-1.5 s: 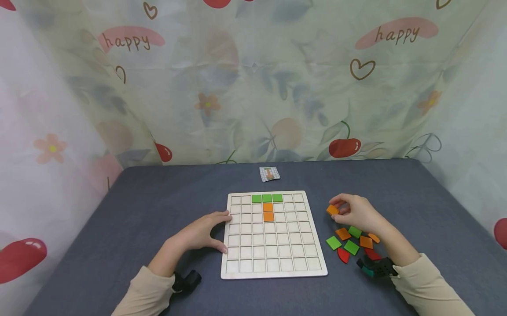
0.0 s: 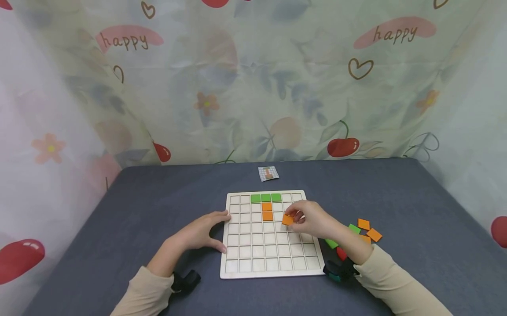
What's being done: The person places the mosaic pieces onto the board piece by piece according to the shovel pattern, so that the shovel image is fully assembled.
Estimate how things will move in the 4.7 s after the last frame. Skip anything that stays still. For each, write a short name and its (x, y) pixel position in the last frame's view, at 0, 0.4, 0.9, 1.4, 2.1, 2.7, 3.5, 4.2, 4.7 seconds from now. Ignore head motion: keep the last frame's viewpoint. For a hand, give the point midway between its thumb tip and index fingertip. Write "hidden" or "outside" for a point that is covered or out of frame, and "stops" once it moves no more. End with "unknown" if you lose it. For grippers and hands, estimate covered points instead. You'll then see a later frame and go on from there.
orange square tile: (288, 219) (279, 223) (272, 224) stops
orange square tile: (342, 232) (342, 232) (342, 232) (342, 232) (342, 232) (342, 232) (341, 231) (339, 225) (327, 223)
right hand: (286, 220) (278, 222) (272, 223) (269, 224) (276, 219) (322, 221) (334, 232) (330, 225) (320, 223)

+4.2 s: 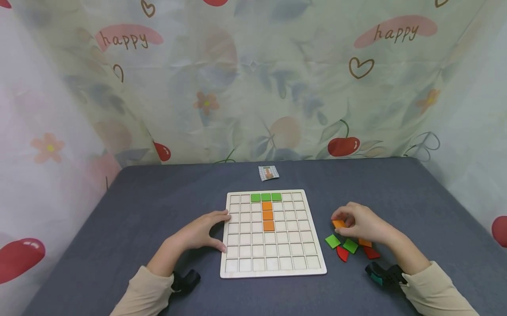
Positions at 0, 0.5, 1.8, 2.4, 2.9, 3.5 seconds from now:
orange square tile: (339, 225) (328, 222) (296, 228) (281, 234) (273, 237) (270, 237)
right hand: (330, 224) (321, 223) (293, 228) (280, 233) (272, 235) (270, 236)

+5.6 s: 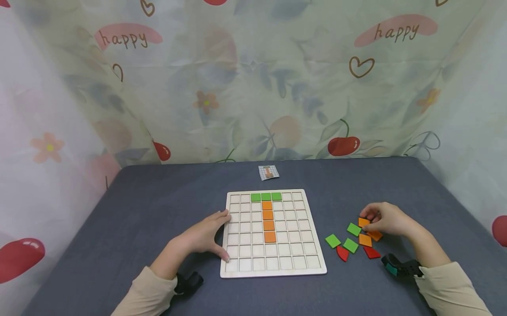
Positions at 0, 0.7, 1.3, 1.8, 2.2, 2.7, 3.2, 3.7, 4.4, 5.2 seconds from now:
orange square tile: (364, 222) (361, 218) (339, 219) (321, 226) (312, 228) (300, 229) (290, 232) (285, 235) stops
right hand: (358, 223) (355, 219) (334, 220) (315, 224) (308, 228) (296, 229) (288, 231) (284, 232) (284, 231) (343, 227)

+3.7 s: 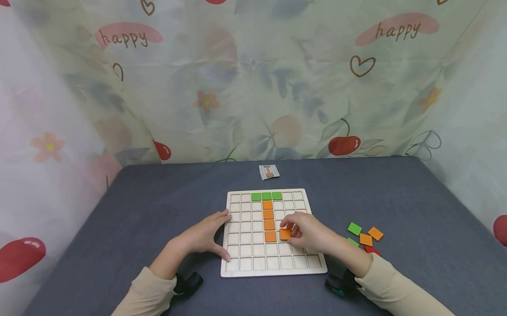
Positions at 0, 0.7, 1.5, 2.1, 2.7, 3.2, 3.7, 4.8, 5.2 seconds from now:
orange square tile: (366, 239) (366, 239) (366, 239) (364, 238) (364, 238) (356, 226) (337, 222) (305, 226) (296, 229)
right hand: (284, 231) (284, 230) (344, 227) (357, 237) (356, 237) (344, 225) (328, 222) (301, 225) (294, 227)

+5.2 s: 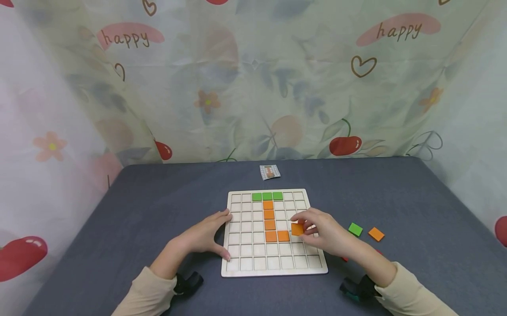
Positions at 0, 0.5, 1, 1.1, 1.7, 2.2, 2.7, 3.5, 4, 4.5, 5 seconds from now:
orange square tile: (297, 229) (285, 231) (272, 235) (269, 235) (261, 237) stops
right hand: (295, 227) (286, 231) (273, 234) (270, 234) (261, 235) (260, 235) (266, 228) (324, 210) (354, 219) (364, 230) (364, 229)

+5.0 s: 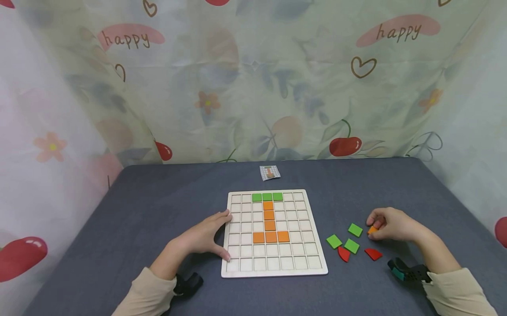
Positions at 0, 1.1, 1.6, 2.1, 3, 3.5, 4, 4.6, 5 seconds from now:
orange square tile: (372, 230) (347, 221) (330, 226) (314, 231) (291, 244) (281, 249) (274, 251) stops
right hand: (364, 230) (338, 221) (323, 226) (309, 231) (288, 243) (281, 246) (275, 247) (275, 243) (307, 227)

